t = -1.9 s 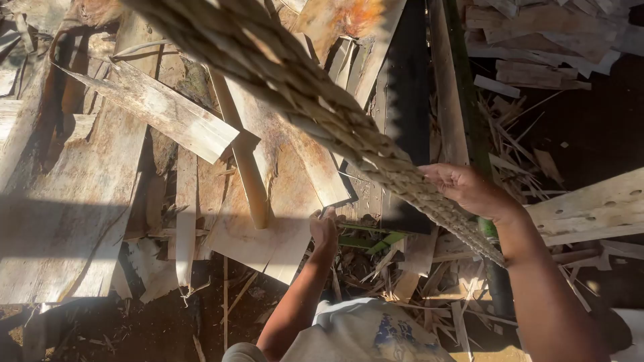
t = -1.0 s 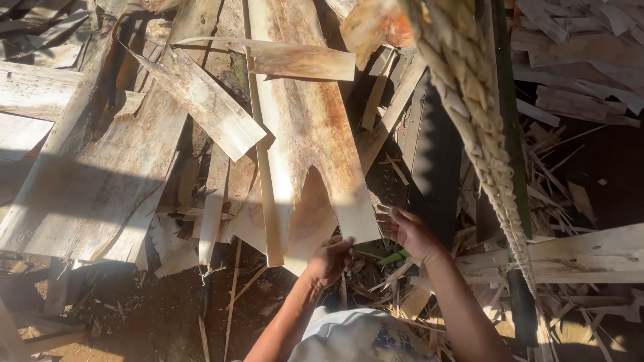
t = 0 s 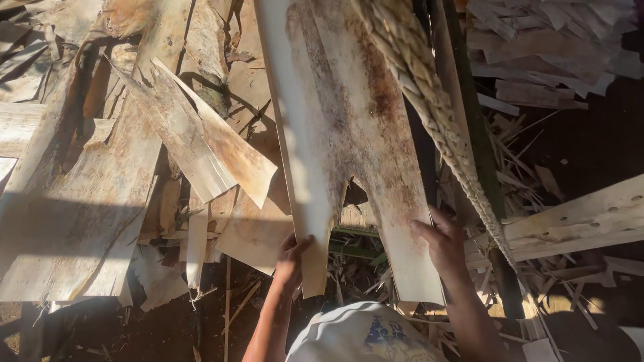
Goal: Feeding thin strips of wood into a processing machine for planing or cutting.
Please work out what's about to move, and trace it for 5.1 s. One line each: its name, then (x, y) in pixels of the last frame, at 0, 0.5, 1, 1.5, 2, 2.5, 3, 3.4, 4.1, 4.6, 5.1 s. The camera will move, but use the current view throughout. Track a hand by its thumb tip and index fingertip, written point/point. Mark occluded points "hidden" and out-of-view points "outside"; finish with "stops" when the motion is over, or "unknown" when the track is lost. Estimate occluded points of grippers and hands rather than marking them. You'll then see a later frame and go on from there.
long forked veneer sheet: (342, 111) (392, 128) (389, 131) (391, 135) (409, 137) (399, 129) (397, 137) (408, 149) (408, 148) (411, 144) (413, 124)
green cutter lever with blade: (478, 141) (478, 141) (478, 141) (478, 141) (478, 141) (478, 141) (478, 141) (478, 141) (505, 143) (493, 152) (495, 149)
left hand: (309, 238)/(313, 235) (337, 249)/(339, 242) (274, 251)/(249, 254) (333, 217)/(338, 222) (344, 213)/(355, 213) (361, 211)/(381, 207) (353, 238)/(354, 227) (370, 267)/(367, 249) (369, 253)/(370, 237) (373, 246)/(374, 228) (379, 195)/(379, 189)
right hand: (415, 224)/(410, 207) (421, 250)/(420, 243) (418, 260)/(416, 252) (426, 268)/(422, 250) (414, 252)/(407, 249) (359, 237)/(374, 208) (430, 265)/(427, 267) (456, 300)/(451, 298) (497, 283)/(498, 259) (483, 289)/(485, 273) (487, 279)/(495, 267)

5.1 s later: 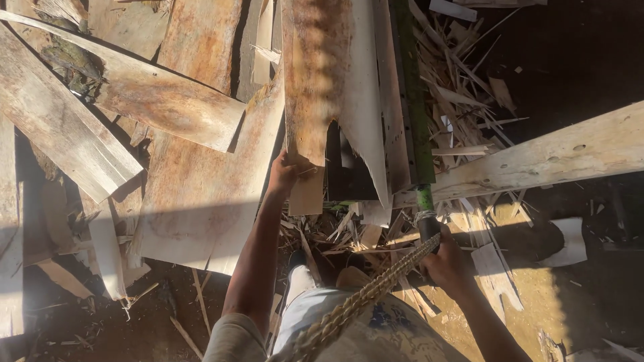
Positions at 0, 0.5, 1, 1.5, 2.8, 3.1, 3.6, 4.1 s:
long forked veneer sheet: (330, 70) (326, 70) (308, 115) (302, 132) (241, 147) (117, 197) outside hidden
green cutter lever with blade: (413, 111) (397, 109) (417, 132) (379, 117) stops
left hand: (304, 165)/(303, 158) (304, 166)/(299, 156) (279, 224)/(279, 206) (273, 229)/(273, 218) (239, 266)/(236, 248) (181, 334)/(163, 316) outside (159, 309)/(136, 302)
right hand: (418, 249)/(427, 232) (392, 242)/(402, 232) (419, 253)/(416, 241) (358, 226)/(365, 227) (331, 257)/(327, 255) (298, 251)/(294, 248) outside (225, 300)/(233, 305)

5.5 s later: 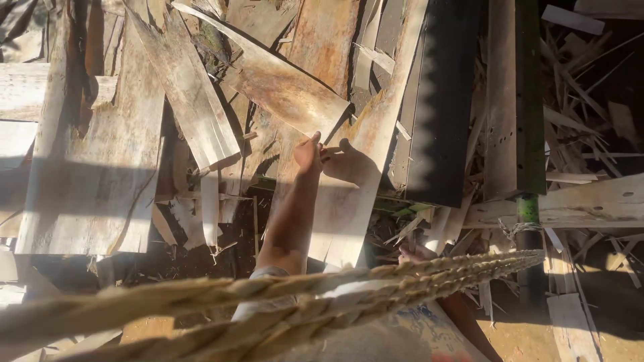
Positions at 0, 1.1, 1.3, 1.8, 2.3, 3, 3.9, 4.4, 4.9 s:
orange-stained veneer piece with thin tail: (289, 93) (289, 99) (289, 83) (187, 131) (347, 194) (370, 201) (360, 161) (334, 183) (340, 185)
pale pointed veneer piece: (193, 101) (193, 101) (193, 101) (193, 101) (193, 101) (252, 112) (302, 165) (306, 250) (315, 263)
left hand: (318, 130)/(320, 137) (329, 130)/(320, 124) (323, 115)/(320, 116) (149, 189)/(168, 185) (348, 251)/(345, 235) (211, 151)/(189, 164) (288, 243)/(280, 233) (313, 268)/(314, 259) (272, 271)/(273, 264)
right hand: (405, 254)/(399, 255) (366, 215)/(364, 215) (354, 188)/(354, 183) (322, 174)/(317, 169) (336, 169)/(334, 174) (381, 202)/(377, 191) (373, 167)/(371, 160) (346, 193)/(346, 188) (348, 194)/(350, 190)

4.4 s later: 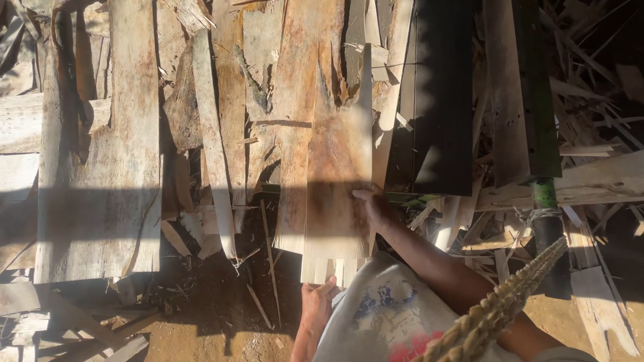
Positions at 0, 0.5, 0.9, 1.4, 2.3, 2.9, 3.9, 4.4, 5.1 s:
orange-stained veneer piece with thin tail: (340, 181) (346, 181) (350, 187) (355, 181) (377, 174) (328, 199) (406, 154) (421, 121) (422, 125)
pale pointed veneer piece: (324, 263) (331, 271) (330, 275) (330, 272) (337, 256) (268, 249) (319, 156) (329, 97) (337, 96)
green cutter lever with blade: (535, 101) (535, 101) (535, 101) (535, 101) (535, 101) (535, 101) (537, 123) (546, 118) (539, 127)
left hand: (333, 277)/(332, 266) (289, 283)/(289, 274) (315, 165)/(316, 169) (316, 158)/(321, 151) (337, 202)/(340, 202) (283, 207)/(285, 207) (351, 142)/(346, 139) (391, 107)/(390, 97) (390, 102)/(386, 93)
right hand: (355, 192)/(354, 186) (357, 191)/(358, 187) (359, 203)/(356, 193) (366, 199)/(373, 178) (381, 196)/(389, 180) (400, 142)/(412, 117) (602, 268)/(544, 233) (514, 258)/(537, 232) (497, 253)/(513, 239)

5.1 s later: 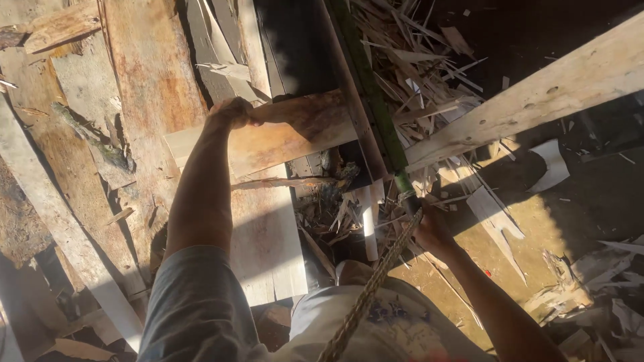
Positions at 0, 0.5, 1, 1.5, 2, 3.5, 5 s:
orange-stained veneer piece with thin tail: (294, 129) (284, 132) (268, 129) (212, 167) (205, 186) (203, 250) (169, 223)
pale pointed veneer piece: (186, 146) (172, 157) (207, 196) (234, 260) (243, 269) (204, 285) (223, 276)
green cutter lever with blade: (377, 111) (395, 76) (368, 103) (334, 114) stops
thin brown bark strip: (282, 183) (282, 183) (282, 183) (282, 183) (281, 258) hidden hidden
left hand: (252, 120)/(245, 111) (246, 129)/(239, 118) (228, 133)/(220, 131) (198, 201)/(203, 203) (196, 226)/(197, 231) (177, 289)/(166, 279) (188, 328)/(176, 319)
right hand: (400, 219)/(408, 199) (445, 208)/(446, 181) (400, 219)/(413, 191) (323, 237)/(325, 199) (344, 243)/(329, 225) (293, 258)/(286, 245) (277, 267)/(284, 243)

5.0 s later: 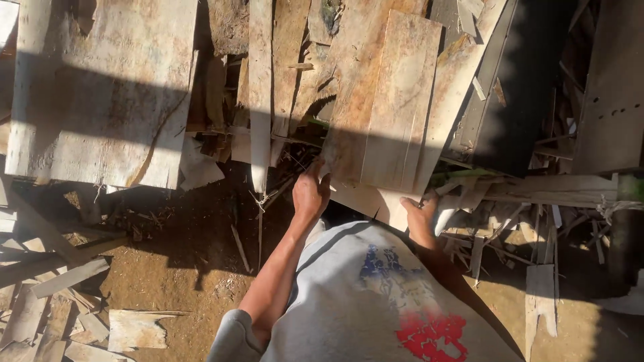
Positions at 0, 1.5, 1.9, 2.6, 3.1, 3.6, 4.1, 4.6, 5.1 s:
wide veneer sheet with long hole: (357, 101) (404, 93) (419, 89) (535, 119) (485, 119) (454, 141) (481, 133) (494, 124) (487, 114)
green cutter lever with blade: (634, 101) (634, 101) (634, 101) (634, 101) (634, 101) (634, 101) (634, 101) (634, 101) outside
left hand: (327, 175)/(323, 161) (305, 163)/(304, 156) (343, 178)/(341, 172) (430, 193)/(439, 190) (392, 175)/(412, 188) (381, 180)/(380, 175) (412, 196)/(412, 177) (398, 189)/(397, 176) (417, 173)/(412, 157)
right hand: (403, 198)/(423, 185) (421, 199)/(438, 191) (428, 202)/(430, 191) (512, 229)/(510, 221) (404, 201)/(420, 190) (455, 217)/(447, 210) (459, 240)/(454, 237) (520, 246)/(509, 239) (614, 273)/(611, 263)

